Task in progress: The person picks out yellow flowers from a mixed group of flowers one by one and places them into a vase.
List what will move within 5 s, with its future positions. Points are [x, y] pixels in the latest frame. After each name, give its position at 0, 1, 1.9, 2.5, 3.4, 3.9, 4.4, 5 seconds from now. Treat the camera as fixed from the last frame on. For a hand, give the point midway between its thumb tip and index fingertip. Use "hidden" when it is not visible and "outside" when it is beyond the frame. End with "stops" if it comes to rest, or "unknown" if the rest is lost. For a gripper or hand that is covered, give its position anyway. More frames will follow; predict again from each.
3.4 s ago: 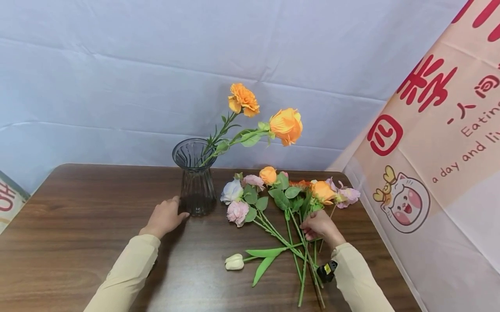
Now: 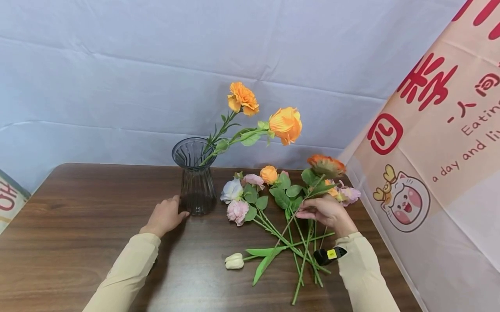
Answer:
orange sunflower: [324, 168] [338, 177] [351, 169] [352, 161] [348, 145] [346, 137] [350, 137] [345, 134]
right hand: [306, 205] [306, 200] [310, 189] [307, 179] [299, 162] [296, 152] [293, 142] [286, 143]

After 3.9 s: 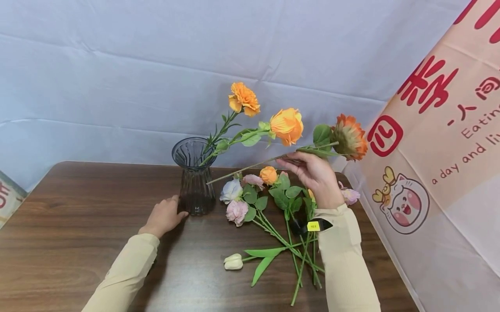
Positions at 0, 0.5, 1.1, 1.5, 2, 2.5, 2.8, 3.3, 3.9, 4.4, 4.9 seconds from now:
orange sunflower: [347, 139] [351, 138] [346, 135] [340, 135] [333, 132] [331, 127] [327, 123] [320, 119] [309, 115] [294, 113] [276, 116]
right hand: [297, 153] [294, 142] [287, 143] [280, 141] [272, 141] [265, 143] [260, 142] [254, 144] [246, 145] [237, 147] [228, 154]

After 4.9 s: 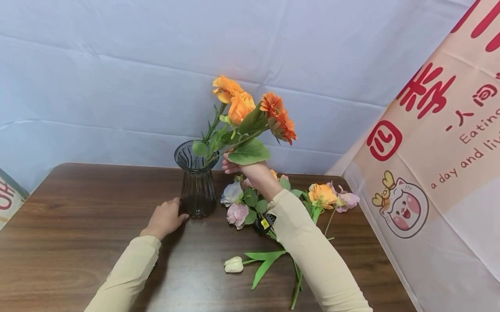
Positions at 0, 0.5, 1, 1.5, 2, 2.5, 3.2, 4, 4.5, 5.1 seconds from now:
orange sunflower: [277, 120] [264, 120] stops
right hand: [229, 156] [223, 159] [228, 162] [235, 162] [250, 169] [267, 174] [291, 193] [304, 211] [309, 221] [315, 232]

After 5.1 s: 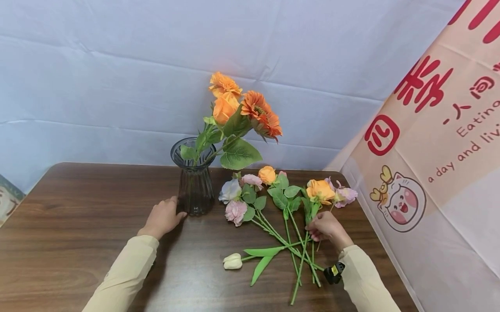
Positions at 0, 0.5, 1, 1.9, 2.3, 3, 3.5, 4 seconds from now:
large yellow-orange rose: [320, 192] [320, 192] [320, 191] [319, 191] [321, 189] [326, 183] [329, 180] [330, 176]

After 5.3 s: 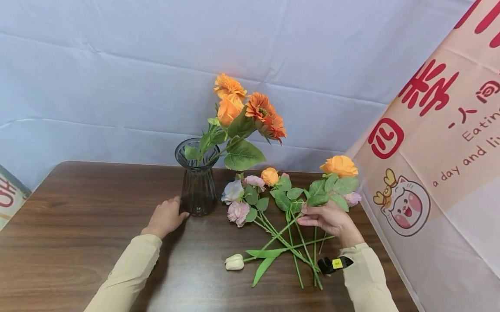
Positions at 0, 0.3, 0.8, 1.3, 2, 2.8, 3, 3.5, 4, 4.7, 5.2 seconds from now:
large yellow-orange rose: [339, 169] [340, 166] [342, 163] [344, 159] [356, 150] [359, 135] [361, 132] [363, 126] [358, 125] [354, 123] [346, 118]
right hand: [307, 209] [306, 204] [303, 198] [302, 193] [304, 183] [298, 162] [298, 158] [298, 149] [292, 145] [282, 144] [272, 145]

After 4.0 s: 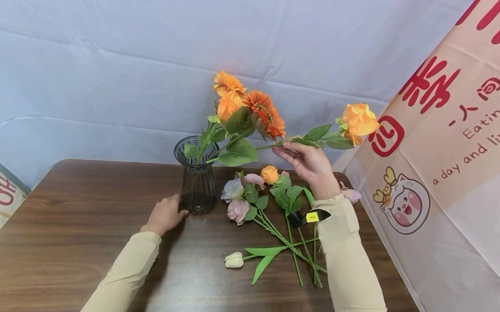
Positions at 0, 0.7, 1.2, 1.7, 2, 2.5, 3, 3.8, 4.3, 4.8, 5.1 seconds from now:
large yellow-orange rose: [358, 123] [354, 121] [346, 116] [337, 113] [335, 113] [333, 111] [315, 106] [295, 103] [287, 102] [278, 104] [274, 104]
right hand: [292, 143] [281, 142] [272, 143] [263, 141] [261, 138] [256, 139] [245, 141] [234, 143] [233, 142] [230, 144] [228, 147]

